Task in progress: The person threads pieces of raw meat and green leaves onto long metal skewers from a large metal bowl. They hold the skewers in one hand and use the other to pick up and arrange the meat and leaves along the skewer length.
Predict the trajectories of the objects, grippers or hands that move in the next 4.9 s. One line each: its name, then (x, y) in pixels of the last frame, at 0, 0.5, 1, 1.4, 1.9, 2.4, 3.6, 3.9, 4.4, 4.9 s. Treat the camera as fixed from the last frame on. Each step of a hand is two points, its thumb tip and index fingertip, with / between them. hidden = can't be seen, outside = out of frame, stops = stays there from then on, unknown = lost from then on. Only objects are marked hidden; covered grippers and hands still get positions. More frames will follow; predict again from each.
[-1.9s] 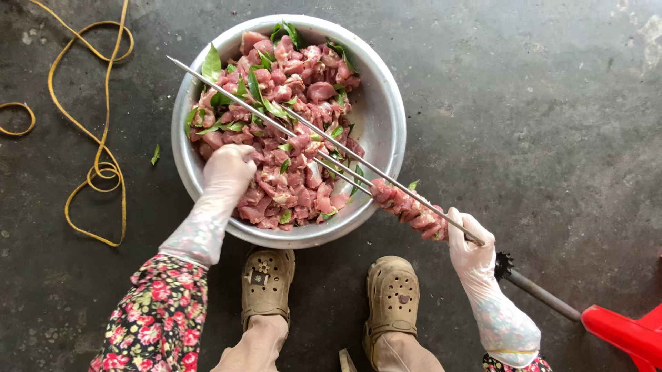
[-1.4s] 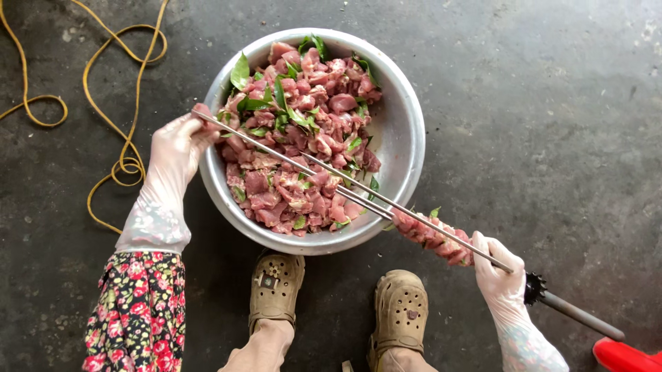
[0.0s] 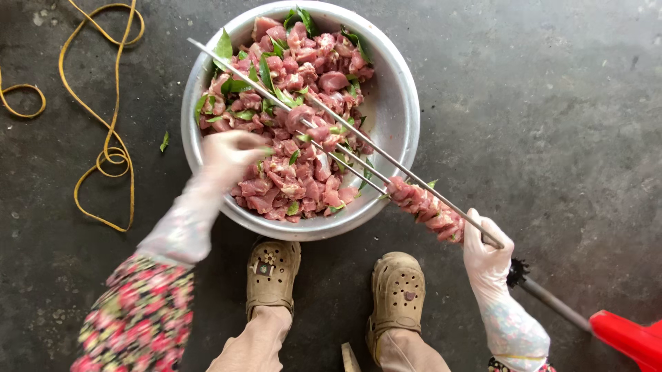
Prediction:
long pronged metal skewer: (391, 188) (392, 188) (401, 201) (403, 205) (405, 205) (395, 205) (378, 185) (379, 187) (384, 188) (390, 201)
raw meat piece: (302, 120) (304, 121) (292, 140) hidden hidden hidden hidden hidden hidden hidden
raw meat piece with small leaf: hidden hidden (184, 104) (180, 91) (181, 89) (186, 88) (346, 162) (348, 164) (350, 166) (349, 183)
raw meat piece: hidden hidden hidden hidden hidden hidden hidden (235, 151) (216, 132) (177, 114)
left hand: (265, 157)/(261, 149) (298, 155)/(303, 154) (175, 102)/(176, 95) (179, 94)/(179, 83) (183, 92)/(182, 80) (186, 94)/(190, 80) (277, 182)/(273, 178) (231, 146)/(233, 143) (204, 127)/(216, 122) (169, 109)/(168, 99)
right hand: (471, 217)/(467, 234) (470, 220)/(469, 238) (473, 223)/(472, 233) (474, 223)/(469, 226) (472, 223)/(468, 227) (469, 224)/(465, 234) (451, 215)/(446, 221) (453, 218)/(446, 226) (455, 218)/(448, 228) (457, 218)/(452, 222)

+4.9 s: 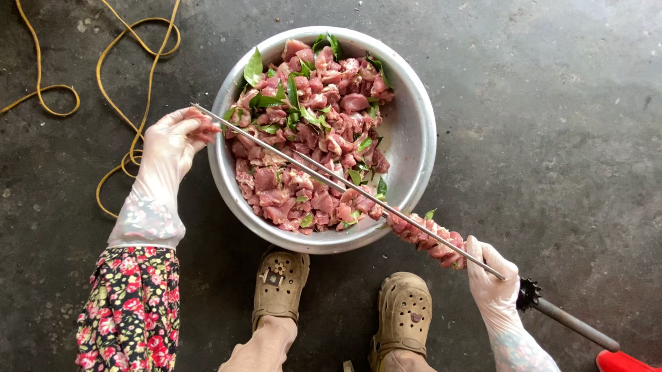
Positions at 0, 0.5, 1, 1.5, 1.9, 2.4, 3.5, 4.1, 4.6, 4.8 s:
long pronged metal skewer: (403, 222) (396, 224) (394, 227) (378, 215) (394, 205) (401, 222) (396, 221) (380, 201) (390, 193) (397, 201)
raw meat piece: (205, 126) (196, 105) (189, 110) (324, 171) (336, 162) (336, 184) hidden hidden hidden hidden
raw meat piece: hidden hidden hidden hidden (304, 185) (208, 125) (213, 95) (328, 160) hidden hidden
left hand: (198, 121)/(198, 112) (196, 114)/(200, 96) (177, 97)/(184, 98) (313, 155)/(320, 154) (309, 195)/(309, 195) (204, 123)/(206, 115) (193, 89)/(210, 90) (314, 142)/(328, 145) (306, 156)/(306, 145) (302, 154)/(301, 149)
right hand: (470, 244)/(465, 248) (467, 246)/(463, 250) (445, 268)/(454, 246) (425, 259)/(438, 243) (442, 253)/(447, 239) (452, 264)/(456, 249) (450, 267)/(457, 253) (438, 251)/(448, 240) (444, 247)/(449, 238) (445, 250)/(451, 242)

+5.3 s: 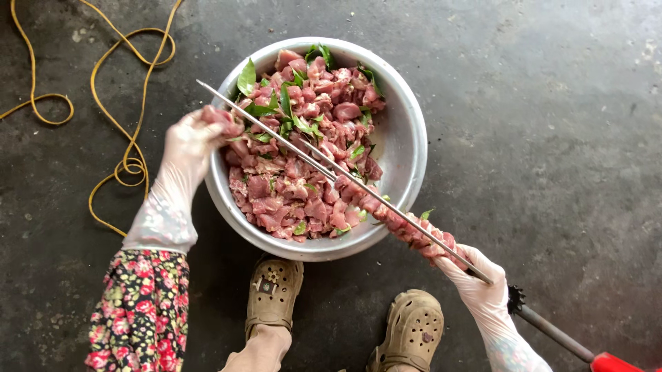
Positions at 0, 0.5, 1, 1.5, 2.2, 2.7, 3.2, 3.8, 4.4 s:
long pronged metal skewer: (391, 215) (395, 224) (395, 209) (383, 199) (391, 205) (387, 201) (388, 199) (390, 209) (388, 206)
raw meat piece: (221, 121) (198, 100) hidden hidden hidden hidden hidden hidden hidden
left hand: (217, 122)/(217, 113) (197, 106)/(199, 94) (286, 130)/(292, 132) (275, 148)/(273, 146) (286, 182)/(278, 177) (314, 173)/(312, 170) (285, 177)/(287, 166) (275, 179)/(278, 181) (268, 202)/(270, 197)

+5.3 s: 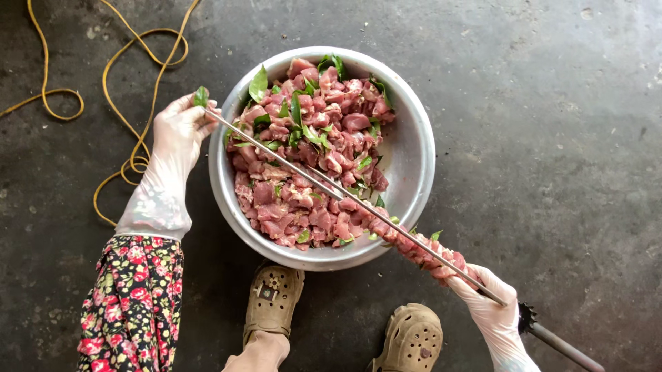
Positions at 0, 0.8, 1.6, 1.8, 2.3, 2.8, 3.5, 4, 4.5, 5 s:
long pronged metal skewer: (403, 237) (398, 232) (399, 217) (399, 221) (397, 224) (403, 242) (388, 228) (383, 209) (384, 209) (388, 217)
raw meat piece: hidden hidden (292, 160) (269, 155) (238, 140) (201, 111) (315, 160) hidden hidden hidden
left hand: (201, 106)/(204, 94) (262, 133)/(274, 119) (291, 157)/(296, 156) (268, 147)/(274, 147) (232, 135)/(240, 131) (202, 119)/(204, 106) (314, 172)/(322, 176) (321, 200)/(320, 196) (309, 202)/(308, 198) (280, 169)/(283, 162)
right hand: (452, 280)/(458, 269) (452, 279)/(457, 270) (450, 275)/(454, 262) (448, 274)/(453, 262) (449, 277)/(455, 265) (451, 281)/(458, 267) (440, 273)/(450, 264) (446, 273)/(450, 264) stops

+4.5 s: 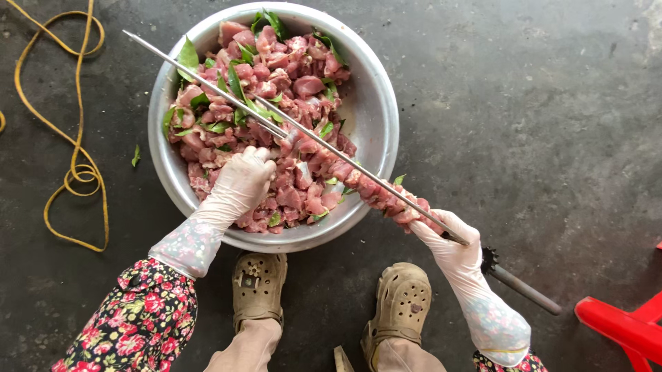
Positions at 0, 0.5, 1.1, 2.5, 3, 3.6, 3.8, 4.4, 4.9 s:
long pronged metal skewer: (341, 169) (349, 177) (370, 194) (341, 164) (346, 172) (351, 173) (352, 173) (358, 190) (361, 195)
raw meat piece with small leaf: hidden (217, 146) (113, 92) hidden hidden hidden hidden hidden hidden
raw meat piece: hidden hidden hidden hidden (244, 160) (215, 159) (204, 164) (121, 108) (113, 87)
left hand: (267, 176)/(265, 172) (222, 147)/(224, 138) (118, 95)/(114, 85) (286, 159)/(279, 158) (232, 147)/(236, 137) (214, 166)/(214, 148) (197, 171)/(199, 164) (118, 107)/(100, 91) (114, 91)/(114, 77)

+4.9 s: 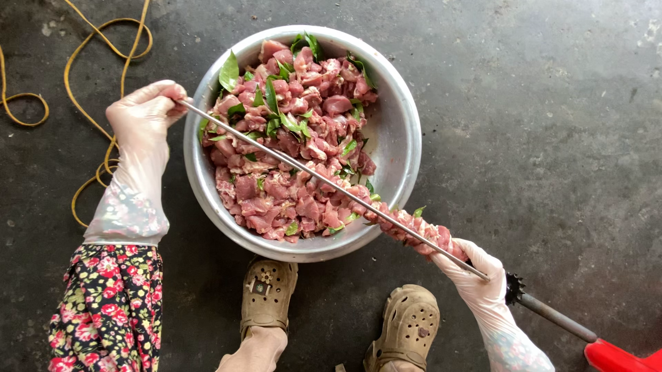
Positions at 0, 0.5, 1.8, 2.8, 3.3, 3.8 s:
long pronged metal skewer: (387, 218) (380, 197) (386, 217) (378, 173) (382, 182) (384, 186)
left hand: (175, 99)/(177, 86) (290, 173)/(302, 173) (174, 97)/(179, 75) (343, 185)/(348, 183) (312, 178)/(312, 174) (287, 180)/(295, 175)

